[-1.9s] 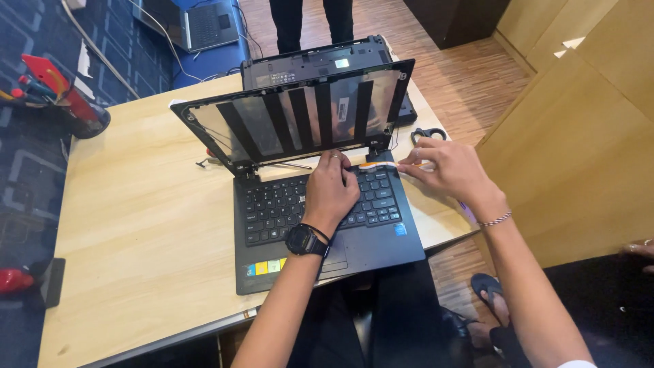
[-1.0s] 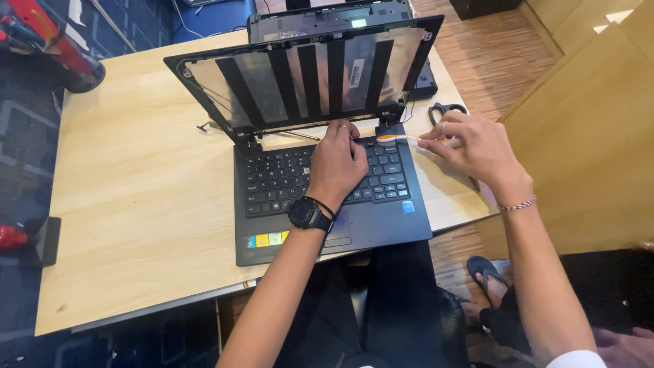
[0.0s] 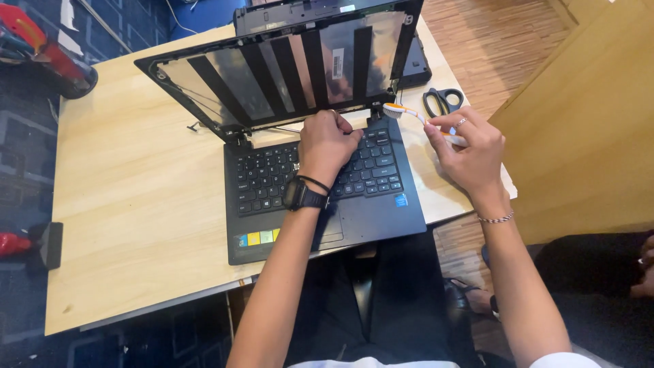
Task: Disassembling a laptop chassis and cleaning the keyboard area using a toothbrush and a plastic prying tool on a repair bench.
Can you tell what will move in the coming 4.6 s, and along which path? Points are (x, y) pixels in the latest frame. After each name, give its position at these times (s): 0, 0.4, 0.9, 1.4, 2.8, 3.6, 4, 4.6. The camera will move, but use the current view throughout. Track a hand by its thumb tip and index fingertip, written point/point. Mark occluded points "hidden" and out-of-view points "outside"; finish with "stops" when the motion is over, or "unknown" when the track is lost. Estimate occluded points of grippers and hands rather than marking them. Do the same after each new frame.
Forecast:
orange and white toothbrush: (425, 123) (420, 125) (424, 124) (426, 141) (426, 131) (416, 152) (412, 150) (427, 144)
left hand: (360, 135)/(347, 135) (359, 134)/(353, 134) (357, 136)/(360, 132) (354, 149)/(360, 129) (380, 160)/(372, 153) (371, 172)/(380, 162) (355, 191)/(374, 172) (350, 193)/(372, 174)
right hand: (425, 126)/(428, 122) (421, 128)/(424, 127) (424, 126)/(427, 124) (426, 144)/(430, 142) (427, 133)/(429, 131) (423, 153)/(419, 154) (412, 153)/(421, 156) (428, 147)/(436, 150)

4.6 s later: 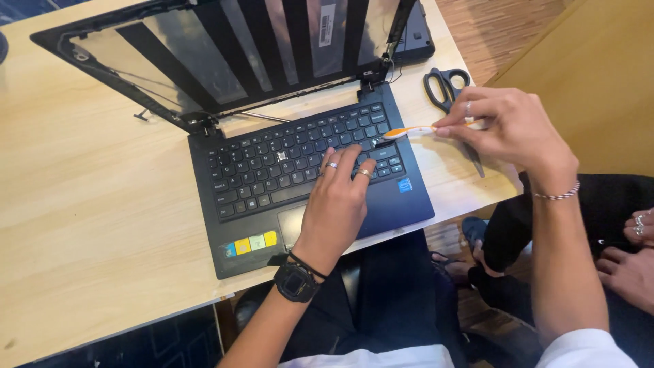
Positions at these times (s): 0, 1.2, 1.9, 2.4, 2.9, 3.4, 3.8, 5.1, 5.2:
orange and white toothbrush: (434, 129) (424, 136) (396, 116) (398, 110) (396, 113) (389, 116) (404, 112) (394, 121) (395, 121)
left hand: (344, 185)/(370, 164) (349, 182)/(377, 149) (370, 167)/(373, 136) (365, 159)/(370, 139) (364, 170)/(374, 141) (358, 170)/(379, 145) (345, 173)/(359, 146) (359, 162)/(359, 143) (358, 164)/(358, 144)
right hand: (436, 133)/(443, 135) (428, 143)/(433, 143) (390, 131)/(398, 124) (392, 131)/(396, 128) (387, 139)/(399, 121) (388, 141)/(398, 127) (398, 128)/(404, 122) (393, 132)/(402, 131) (394, 131)/(402, 130)

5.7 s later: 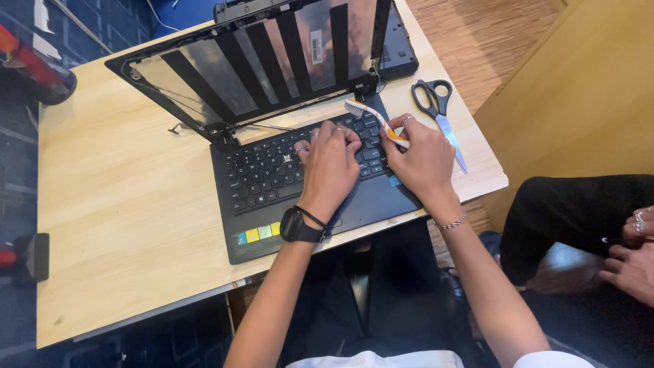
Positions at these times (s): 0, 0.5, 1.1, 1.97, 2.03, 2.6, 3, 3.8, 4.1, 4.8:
orange and white toothbrush: (384, 125) (386, 124) (397, 130) (394, 146) (401, 146) (397, 144) (408, 147) (403, 118) (407, 118) (410, 118)
left hand: (357, 143)/(354, 148) (358, 157)/(357, 156) (351, 169)/(354, 160) (353, 174)/(356, 162) (352, 174)/(356, 162) (354, 175)/(356, 163) (353, 174)/(356, 163) (353, 159)/(353, 156) (361, 147)/(358, 146) (356, 155)/(361, 148)
right hand: (386, 135)/(391, 131) (386, 135)/(392, 135) (399, 138)/(400, 130) (399, 151)/(400, 149) (403, 150)/(406, 149) (402, 148)/(404, 148) (414, 153)/(418, 151) (408, 126)/(407, 115) (409, 123)/(409, 115) (413, 122)/(410, 114)

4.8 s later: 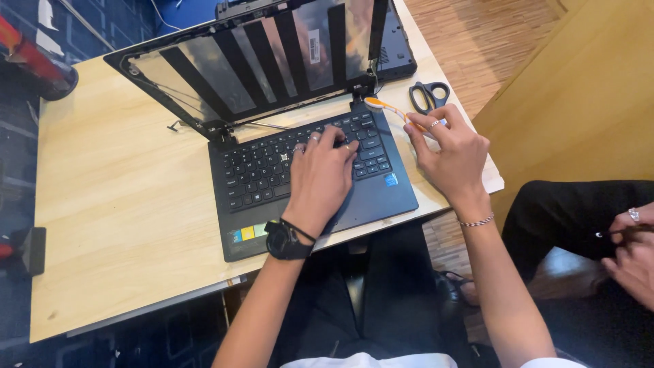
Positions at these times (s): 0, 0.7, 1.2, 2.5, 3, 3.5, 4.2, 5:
left hand: (351, 154)/(356, 148) (365, 164)/(357, 147) (344, 158)/(349, 149) (350, 148)/(351, 146) (345, 138)/(339, 128) (352, 135)/(346, 126) (351, 144)/(347, 132) (349, 146)/(346, 137)

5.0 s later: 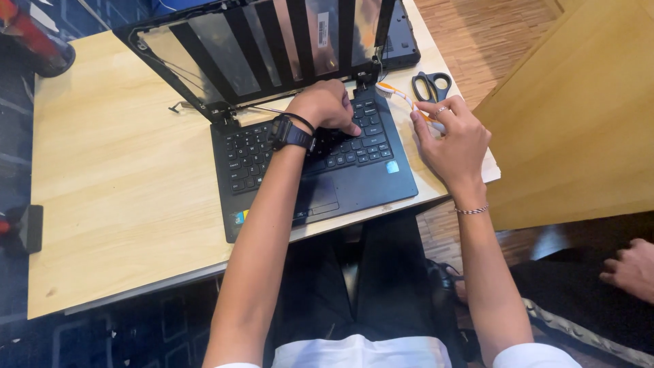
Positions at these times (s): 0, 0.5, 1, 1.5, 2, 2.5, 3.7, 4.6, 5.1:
left hand: (352, 133)/(349, 125) (354, 127)/(349, 115) (353, 142)/(357, 135) (357, 140)/(358, 135) (342, 144)/(353, 135) (352, 161)/(361, 140) (342, 149)/(357, 140) (344, 147)/(358, 140) (340, 140)/(355, 136)
right hand: (413, 112)/(415, 103) (412, 113)/(416, 104) (413, 113)/(416, 104) (412, 113)/(415, 105) (414, 115)/(415, 107) (411, 114)/(414, 109) (413, 113)/(416, 109) (411, 115)/(415, 107) (395, 118)/(403, 104)

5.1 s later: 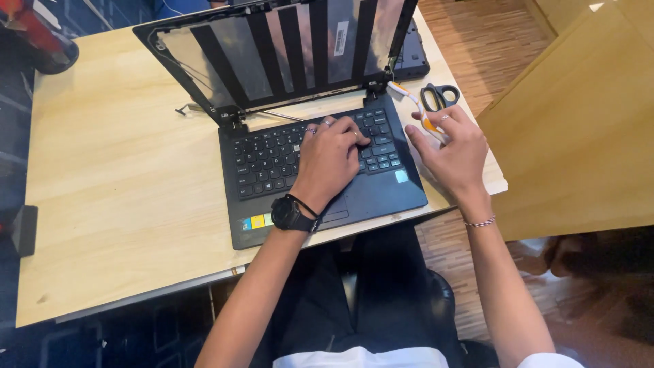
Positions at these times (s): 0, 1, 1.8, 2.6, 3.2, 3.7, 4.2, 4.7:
orange and white toothbrush: (421, 110) (388, 106) (386, 105) (385, 108) (389, 107) (391, 106) (391, 95) (394, 101)
right hand: (407, 126)/(415, 113) (372, 137)/(382, 117) (370, 139)/(385, 126) (371, 142)/(386, 131) (374, 139)/(388, 133) (368, 143)/(384, 132) (369, 139)/(391, 130) (370, 142)/(392, 132)

